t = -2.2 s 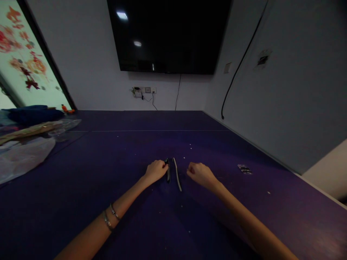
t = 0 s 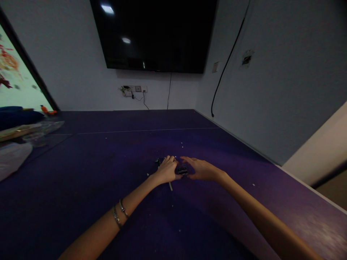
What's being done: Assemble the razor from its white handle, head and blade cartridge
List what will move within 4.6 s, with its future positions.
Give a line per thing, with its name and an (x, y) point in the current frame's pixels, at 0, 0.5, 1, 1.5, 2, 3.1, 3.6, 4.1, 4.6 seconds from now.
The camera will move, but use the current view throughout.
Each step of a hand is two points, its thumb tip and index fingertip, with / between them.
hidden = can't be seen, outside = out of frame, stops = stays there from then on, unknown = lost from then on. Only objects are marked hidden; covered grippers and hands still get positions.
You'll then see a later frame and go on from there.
white and black razor handle: (160, 174) (160, 174) (160, 174) (160, 174) (160, 174) (160, 175) (155, 168) (143, 160) (143, 163)
dark blade cartridge: hidden hidden hidden (158, 162) (158, 162) hidden (152, 155) (148, 154) hidden
left hand: (182, 177)/(179, 168) (176, 174)/(173, 168) (167, 167)/(168, 160) (145, 168)/(142, 161) (145, 169)/(143, 162) (163, 166)/(159, 169) (156, 158)/(156, 163) (145, 153)/(148, 157) (145, 154)/(145, 159)
right hand: (190, 176)/(180, 158) (195, 178)/(186, 161) (193, 170)/(188, 159) (193, 167)/(189, 161) stops

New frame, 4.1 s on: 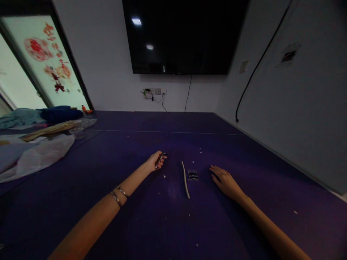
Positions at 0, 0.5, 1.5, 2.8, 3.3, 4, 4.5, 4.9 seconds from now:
white and black razor handle: (159, 160) (159, 163) (164, 156) (178, 162) (181, 163) stops
white toothbrush: (185, 180) (185, 180) (185, 180) (185, 179) (200, 157) (206, 154) stops
left hand: (162, 153)/(165, 158) (163, 155)/(163, 160) (167, 149)/(171, 151) (184, 158)/(181, 157) (186, 161)/(182, 159) (188, 166)/(185, 163) stops
right hand: (213, 176)/(208, 169) (213, 176)/(208, 169) (212, 176)/(208, 168) (183, 182)/(189, 188) (203, 162)/(201, 169) (211, 159)/(206, 157) stops

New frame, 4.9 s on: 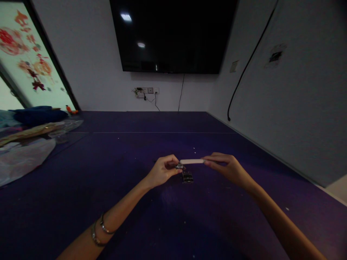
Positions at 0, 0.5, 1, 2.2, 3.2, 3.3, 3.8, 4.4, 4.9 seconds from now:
white and black razor handle: (176, 166) (176, 167) (172, 166) (177, 168) (176, 167) (176, 167) (177, 167) (184, 178) (185, 180)
left hand: (183, 172)/(180, 169) (184, 172)/(180, 169) (183, 172)/(180, 169) (184, 173)/(181, 170) (185, 172)/(181, 170) (185, 172)/(181, 170) (185, 173)/(182, 170) (190, 175)/(191, 171) (190, 175)/(191, 172)

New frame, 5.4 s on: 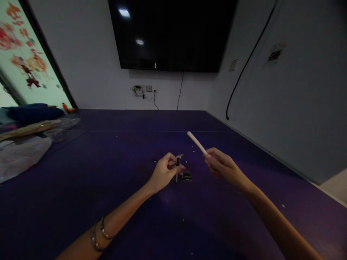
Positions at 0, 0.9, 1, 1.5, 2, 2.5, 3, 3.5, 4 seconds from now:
white and black razor handle: (177, 168) (177, 162) (176, 162) (175, 161) (177, 163) (180, 166) (175, 162) (173, 166) (173, 167)
white toothbrush: (203, 150) (195, 181) (189, 188) (189, 190) (192, 186) (188, 190) (216, 159) (204, 169) (198, 173)
left hand: (185, 166)/(176, 165) (183, 165)/(175, 164) (182, 165)/(175, 163) (182, 164)/(175, 164) (184, 167)/(176, 166) (186, 171)/(180, 171) (182, 166)/(180, 164) (176, 166)/(180, 164) (175, 167)/(180, 167)
right hand: (207, 156)/(205, 159) (194, 185)/(191, 197) (191, 189)/(187, 201) (190, 189)/(186, 201) (190, 187)/(187, 199) (189, 188)/(185, 198) (214, 167)/(208, 177) (210, 171)/(209, 177) (203, 175)/(202, 182)

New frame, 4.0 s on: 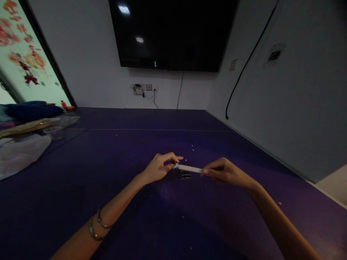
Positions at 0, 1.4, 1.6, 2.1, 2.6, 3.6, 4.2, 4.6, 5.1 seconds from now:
white and black razor handle: (172, 165) (172, 158) (172, 159) (174, 160) (174, 160) (176, 176) (176, 176) (176, 177) (174, 167)
white toothbrush: (197, 170) (187, 174) (181, 187) (185, 180) (185, 185) (190, 154) (189, 152) (191, 152) (196, 152)
left hand: (174, 165)/(180, 164) (178, 162)/(177, 160) (178, 162)/(177, 160) (179, 164)/(178, 162) (180, 165)/(178, 162) (182, 164)/(178, 165) (182, 165)/(178, 165) stops
right hand: (202, 173)/(202, 179) (188, 178)/(182, 187) (184, 187)/(179, 199) (185, 186)/(180, 198) (186, 188)/(180, 199) (190, 150)/(195, 159) (190, 150)/(194, 158) (192, 150)/(196, 159) (196, 150)/(201, 159)

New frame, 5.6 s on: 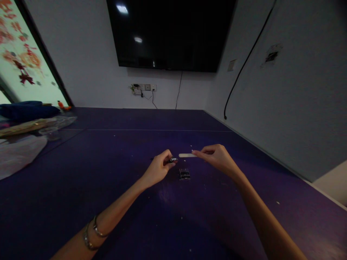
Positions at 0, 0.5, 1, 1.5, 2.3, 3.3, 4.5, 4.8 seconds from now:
white and black razor handle: (170, 161) (164, 157) (166, 159) (167, 161) (167, 162) (168, 164) (169, 162) (176, 168)
white toothbrush: (194, 155) (201, 146) (199, 155) (180, 194) stops
dark blade cartridge: hidden (184, 177) (184, 177) (184, 177) (184, 177) (184, 175) (177, 152) (176, 154)
left hand: (176, 164)/(172, 163) (171, 157)/(165, 154) (172, 159)/(167, 156) (173, 160)/(167, 157) (173, 161)/(167, 158) (175, 162)/(169, 159) (170, 161)/(175, 164) (179, 168)/(181, 169)
right hand: (193, 153)/(199, 161) (202, 149)/(199, 146) (196, 150)/(196, 158) (178, 184)/(181, 188) (190, 168)/(188, 170) (188, 173)/(185, 174) (185, 154)/(180, 152) (185, 155)/(179, 154)

